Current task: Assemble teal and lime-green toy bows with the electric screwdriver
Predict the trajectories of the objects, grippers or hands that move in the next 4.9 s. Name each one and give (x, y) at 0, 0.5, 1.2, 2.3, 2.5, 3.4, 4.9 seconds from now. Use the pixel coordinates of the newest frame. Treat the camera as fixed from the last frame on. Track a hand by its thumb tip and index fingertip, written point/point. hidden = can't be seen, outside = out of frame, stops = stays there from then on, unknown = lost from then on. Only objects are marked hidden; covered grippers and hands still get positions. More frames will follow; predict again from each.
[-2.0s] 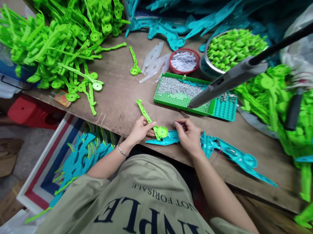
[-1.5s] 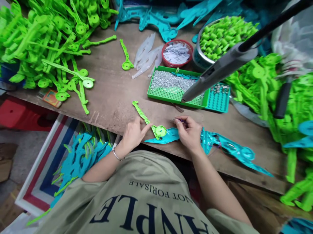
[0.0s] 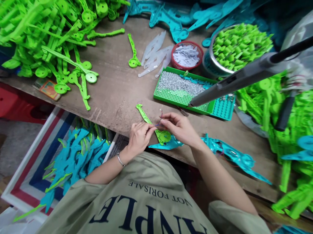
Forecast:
left hand: (155, 128)/(153, 130) (155, 129)/(152, 132) (159, 127)/(159, 130) (147, 126)/(144, 121) (150, 126)/(144, 119) (160, 128)/(150, 123) (156, 129)/(149, 118)
right hand: (159, 122)/(159, 121) (175, 127)/(168, 128) (175, 132)/(167, 123) (154, 127)/(157, 132) (155, 127)/(156, 131) (161, 131)/(157, 131) (151, 121)/(146, 116)

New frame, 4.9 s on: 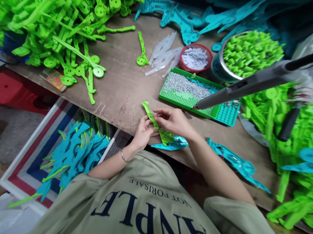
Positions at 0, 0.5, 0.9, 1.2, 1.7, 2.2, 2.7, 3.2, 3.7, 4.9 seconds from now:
left hand: (159, 128)/(152, 117) (157, 123)/(152, 118) (159, 124)/(151, 119) (158, 122)/(150, 120) (156, 121)/(149, 120) stops
right hand: (155, 119)/(149, 115) (153, 119)/(150, 119) (152, 120)/(148, 121) (158, 123)/(154, 121) (157, 133)/(153, 128) (160, 130)/(153, 127) (145, 116)/(139, 118) (151, 117)/(146, 118) (150, 118)/(147, 115) (148, 116)/(152, 108)

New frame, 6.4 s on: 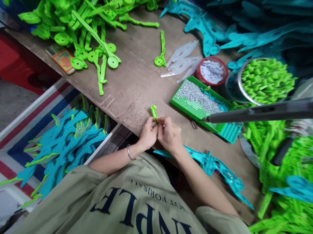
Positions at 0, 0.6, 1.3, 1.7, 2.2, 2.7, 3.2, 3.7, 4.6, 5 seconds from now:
lime-green bow limb half: (156, 118) (161, 128) stops
left hand: (161, 125)/(158, 124) (164, 123)/(158, 119) (167, 129)/(160, 119) (170, 134)/(160, 120) (168, 135)/(159, 119) (168, 135)/(159, 119) (167, 135)/(159, 120) (167, 134)/(159, 119) (171, 156)/(175, 142) (168, 154)/(174, 141)
right hand: (160, 124)/(157, 122) (183, 136)/(179, 131) (171, 141)/(168, 141) (170, 142)/(166, 140) (173, 140)/(169, 140) (174, 139)/(172, 141) (172, 139)/(171, 142) (179, 146)/(174, 145) (178, 141)/(176, 144) (180, 143)/(177, 144)

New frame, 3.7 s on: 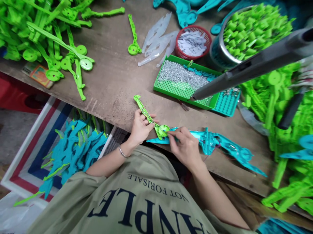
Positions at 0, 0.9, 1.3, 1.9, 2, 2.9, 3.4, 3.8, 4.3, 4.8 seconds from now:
left hand: (156, 125)/(145, 111) (165, 145)/(165, 130) (162, 144)/(165, 129) (159, 144)/(162, 128) (159, 144)/(161, 128) (159, 145)/(161, 130) (161, 148)/(166, 129) (165, 149)/(168, 128) (164, 148)/(167, 128) (167, 153)/(172, 128)
right hand: (170, 134)/(165, 134) (169, 129)/(168, 132) (171, 130)/(169, 132) (169, 131)/(168, 133) (169, 132)/(168, 133) (173, 129)/(172, 132) (174, 131)/(171, 133) (178, 133)/(170, 131) (182, 132)/(173, 131) (183, 132)/(173, 133)

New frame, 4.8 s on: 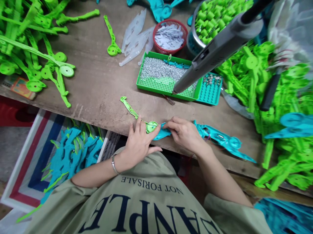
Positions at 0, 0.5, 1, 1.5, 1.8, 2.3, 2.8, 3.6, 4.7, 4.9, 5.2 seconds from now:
translucent white plastic blade: (131, 56) (131, 56) (131, 56) (131, 56) (131, 56) (131, 56) (131, 56) (131, 56) (132, 57) (130, 55) (99, 85)
left hand: (158, 150)/(160, 124) (155, 149)/(162, 126) (153, 149)/(163, 126) (152, 148)/(163, 126) (151, 147)/(162, 126) (150, 146)/(163, 126) (148, 143)/(164, 126) (147, 142)/(165, 124) (126, 69)/(122, 65) (121, 66)/(114, 65) (78, 72)/(70, 70)
right hand: (171, 128)/(162, 129) (172, 128)/(165, 131) (175, 128)/(168, 131) (173, 128)/(166, 129) (171, 128)/(167, 131) (172, 127)/(167, 130) (173, 128)/(167, 129) (184, 128)/(178, 129) (183, 128)/(178, 130) (183, 127)/(179, 128) (183, 128)/(180, 129)

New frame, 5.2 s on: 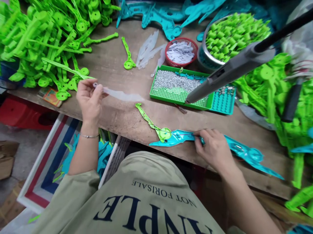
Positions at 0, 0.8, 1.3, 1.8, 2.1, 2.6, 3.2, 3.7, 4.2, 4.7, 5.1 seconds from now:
translucent white plastic blade: (120, 95) (148, 127) stops
lime-green bow limb cover half: (128, 55) (128, 55) (128, 55) (128, 55) (128, 55) (128, 55) (128, 55) (127, 53) (132, 71) (168, 121) (168, 121)
left hand: (104, 85)/(97, 83) (142, 109)/(136, 106) (141, 106)/(134, 104) (140, 110)/(138, 105) (139, 112)/(138, 107) (140, 111)/(138, 107) (139, 111)/(138, 104) (133, 75)/(133, 66) (133, 100)/(132, 93) (157, 146)/(160, 136) (139, 121)/(141, 114)
right hand: (197, 136)/(194, 138) (170, 131)/(166, 129) (170, 131)/(164, 129) (162, 137)/(159, 127) (161, 137)/(158, 128) (159, 140)/(159, 125) (160, 140)/(157, 128) (162, 138)/(160, 126) (177, 126)/(174, 119) (168, 129)/(167, 117) (171, 131)/(167, 120)

